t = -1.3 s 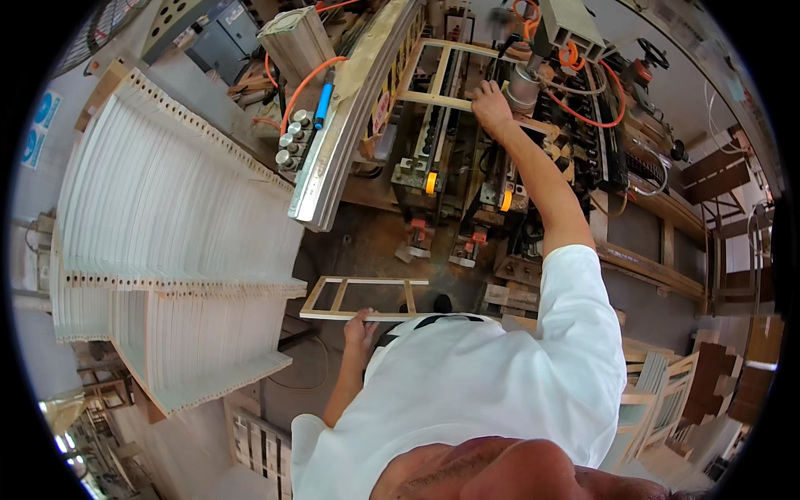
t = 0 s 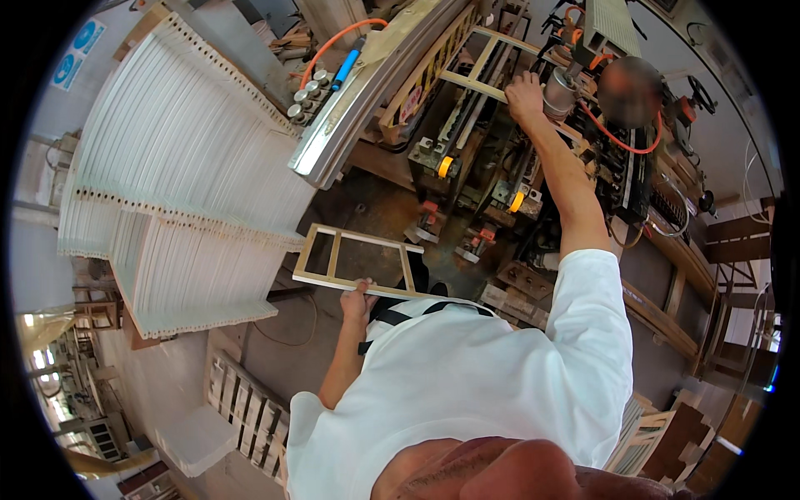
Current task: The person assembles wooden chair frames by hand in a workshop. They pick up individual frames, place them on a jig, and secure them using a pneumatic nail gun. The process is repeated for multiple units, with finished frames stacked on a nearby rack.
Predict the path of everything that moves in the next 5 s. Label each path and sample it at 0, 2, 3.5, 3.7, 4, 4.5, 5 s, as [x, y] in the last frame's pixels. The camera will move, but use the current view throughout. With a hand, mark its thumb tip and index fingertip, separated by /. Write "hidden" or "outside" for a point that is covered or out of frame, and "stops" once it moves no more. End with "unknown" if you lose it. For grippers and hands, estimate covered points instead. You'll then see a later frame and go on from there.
light wooden chair frame: [360, 262] [129, 267] stops
light wooden chair frame: [500, 70] [512, 80] [512, 80] [517, 80] [515, 82] [510, 105] [476, 175]
light wooden chair frame: hidden hidden [598, 431] [610, 396] [614, 363] [618, 355] [614, 301]
left hand: [364, 281]/[366, 279] [274, 324]/[279, 325] [502, 93]/[502, 103] [500, 93]/[504, 102] [502, 88]/[504, 96] [488, 117]/[490, 119] [448, 201]/[456, 202]
right hand: [517, 98]/[517, 95] [480, 333]/[486, 321] [517, 476]/[540, 474] [527, 452]/[553, 448] [539, 430]/[564, 422] [558, 425]/[582, 414] [584, 376]/[601, 357]

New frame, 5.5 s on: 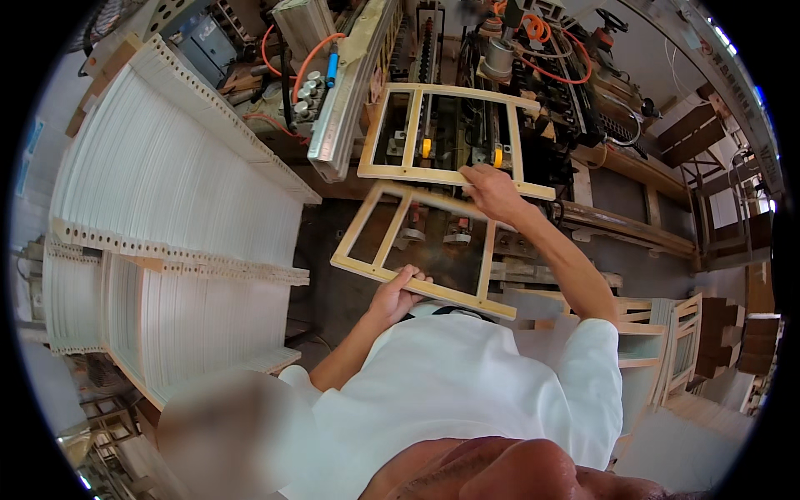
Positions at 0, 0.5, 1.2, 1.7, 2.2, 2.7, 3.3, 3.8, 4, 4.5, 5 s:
light wooden chair frame: [422, 247] [361, 265] [379, 275] [376, 283] [380, 287] [386, 288] [385, 279] [360, 263] [335, 260] [176, 441] [135, 348]
light wooden chair frame: [452, 137] [454, 133] [449, 137] [445, 102] [442, 66] [437, 59] [435, 57] [438, 57] [437, 56] [437, 52] [450, 58]
left hand: [408, 269]/[413, 273] [364, 270]/[365, 271] [372, 274]/[374, 277] [371, 280]/[374, 281] [371, 287]/[375, 288] [379, 287]/[382, 289] [381, 280]/[384, 282] [382, 278]/[383, 278] [376, 293]/[375, 292] [190, 473]/[177, 451] [106, 361]/[114, 359]
right hand: [472, 190]/[468, 172] [461, 179]/[455, 162] [465, 188]/[458, 172] [463, 136]/[456, 127] [459, 90]/[460, 88] [459, 79]/[458, 78] [459, 76]/[458, 76] [458, 74]/[458, 73] [460, 77]/[460, 71] [425, 69]/[433, 58] [390, 224]/[387, 215]

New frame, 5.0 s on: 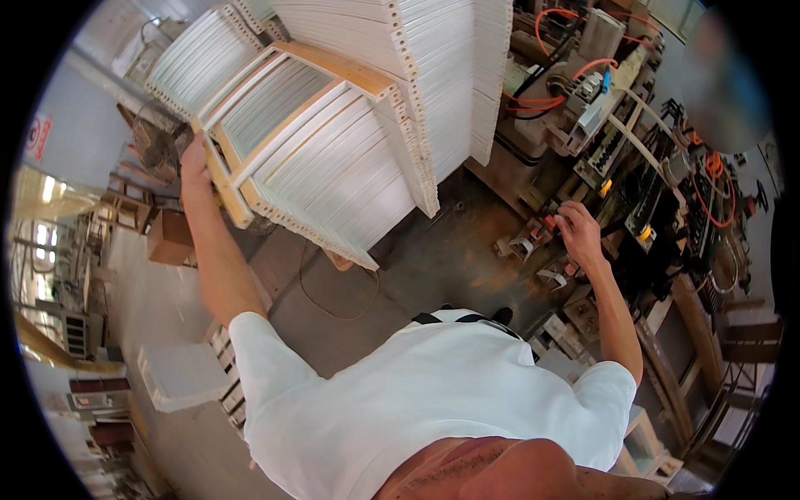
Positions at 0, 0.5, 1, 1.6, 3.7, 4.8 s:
light wooden chair frame: [281, 125] [305, 115] stops
light wooden chair frame: [650, 137] [650, 137] [650, 137] [650, 137] [648, 161] [604, 249]
light wooden chair frame: hidden [632, 475] [632, 475] [632, 475] [715, 298] [663, 220]
left hand: [200, 131]/[207, 138] [278, 218]/[270, 216] [466, 271]/[464, 278] [604, 185]/[602, 187] [634, 162]/[635, 164] [567, 266]/[570, 270]
right hand: [562, 217]/[563, 210] [599, 290]/[604, 284] [617, 437]/[632, 437] [570, 485]/[577, 485] [682, 375]/[694, 361] [638, 269]/[644, 254]

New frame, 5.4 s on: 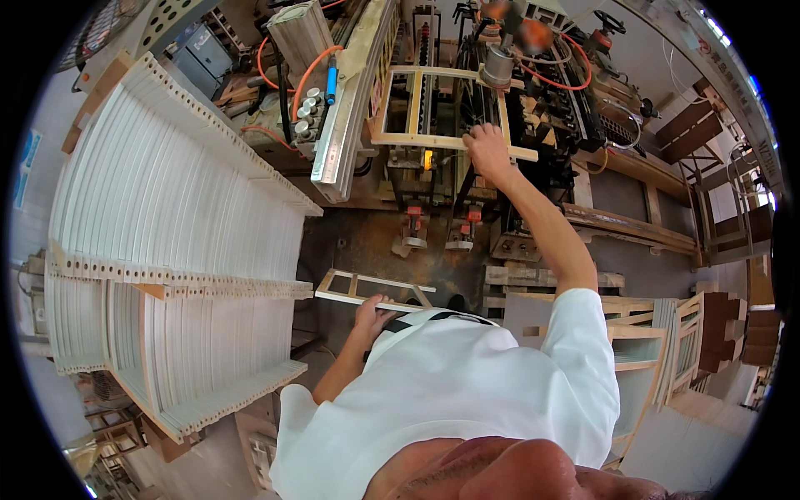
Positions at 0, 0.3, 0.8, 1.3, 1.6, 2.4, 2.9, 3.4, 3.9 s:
light wooden chair frame: [375, 292] [368, 294] [384, 307] [392, 292] [388, 290] [321, 299] [177, 411] [147, 320] [136, 354]
light wooden chair frame: [450, 112] [449, 86] [439, 64] [437, 62] [438, 61] [434, 66] [454, 72] stops
left hand: [380, 296]/[383, 294] [369, 299]/[371, 298] [383, 309]/[385, 308] [395, 294]/[397, 293] [393, 291]/[394, 290] [367, 341]/[363, 335] [171, 486]/[163, 467] [113, 394]/[121, 375] [138, 447]/[131, 427]
right hand: [472, 148]/[470, 141] [468, 113]/[468, 111] [460, 86]/[459, 80] [458, 84]/[457, 80] [459, 82]/[459, 79] [459, 80]/[460, 77] [368, 158]/[366, 150] [392, 292]/[391, 286] [414, 300]/[414, 295]

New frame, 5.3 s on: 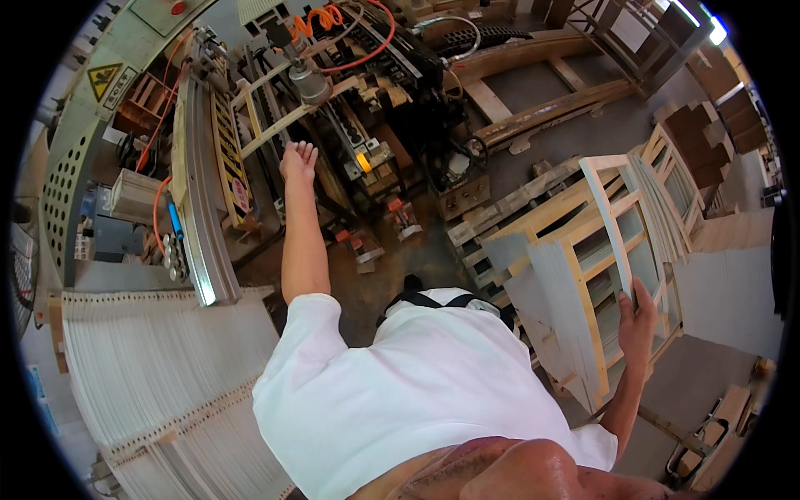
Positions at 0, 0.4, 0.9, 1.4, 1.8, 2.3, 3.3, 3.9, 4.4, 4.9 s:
light wooden chair frame: [285, 106] [282, 105] [287, 106] [310, 154] [346, 240] [355, 319] [350, 326] [365, 328] [360, 326] [346, 321]
light wooden chair frame: [625, 237] [548, 157] [476, 127] [466, 128] [354, 164] [302, 168] [279, 116] [269, 108] stops
left hand: [289, 142]/[298, 142] [281, 121]/[292, 121] [288, 125]/[292, 121] [315, 184]/[320, 178] [361, 272]/[366, 271] [353, 325]/[354, 322] [354, 330]/[355, 328] [366, 332]/[366, 329] [364, 326]/[366, 324] [358, 318]/[359, 315]
right hand: [624, 296]/[634, 281] [563, 253]/[569, 226] [525, 216]/[521, 187] [531, 200]/[521, 172] [418, 192]/[401, 180] [354, 183]/[343, 177] [310, 125]/[306, 120] [298, 112]/[294, 109] stops

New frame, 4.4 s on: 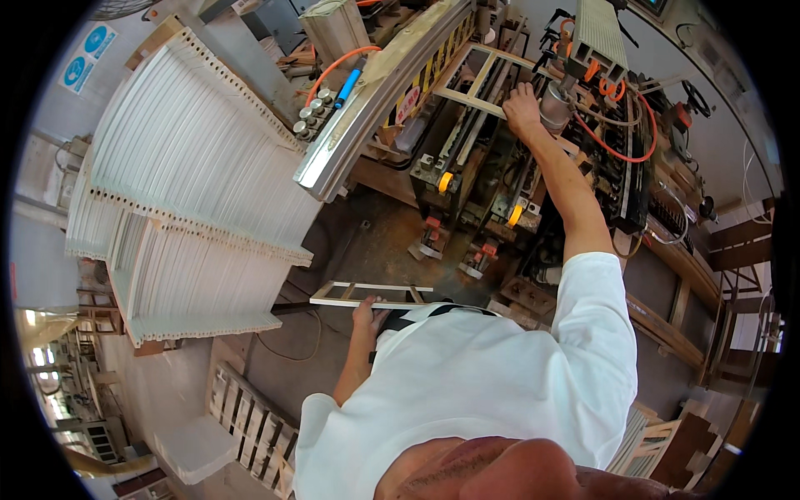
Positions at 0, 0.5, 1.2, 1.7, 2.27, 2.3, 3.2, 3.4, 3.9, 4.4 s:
light wooden chair frame: [371, 295] [369, 281] [291, 268] [138, 330] [149, 243] [150, 243] [132, 256] [132, 256] [132, 256] hidden
light wooden chair frame: hidden hidden hidden hidden hidden hidden hidden hidden [535, 476] [563, 477]
left hand: [373, 296]/[375, 296] [378, 289]/[380, 288] [311, 332]/[311, 322] [104, 361]/[107, 344] [114, 266]/[123, 260] [115, 266]/[124, 260] [149, 332]/[161, 316] [245, 336]/[254, 331] [390, 229]/[397, 235] [488, 117]/[491, 126]
right hand: [515, 112]/[516, 107] [515, 111]/[514, 105] [519, 104]/[524, 98] [428, 123]/[430, 112] [417, 241]/[421, 235] [420, 243]/[424, 237] [485, 322]/[490, 309] [549, 386]/[560, 373] [488, 474]/[507, 472] [511, 498]/[528, 497]

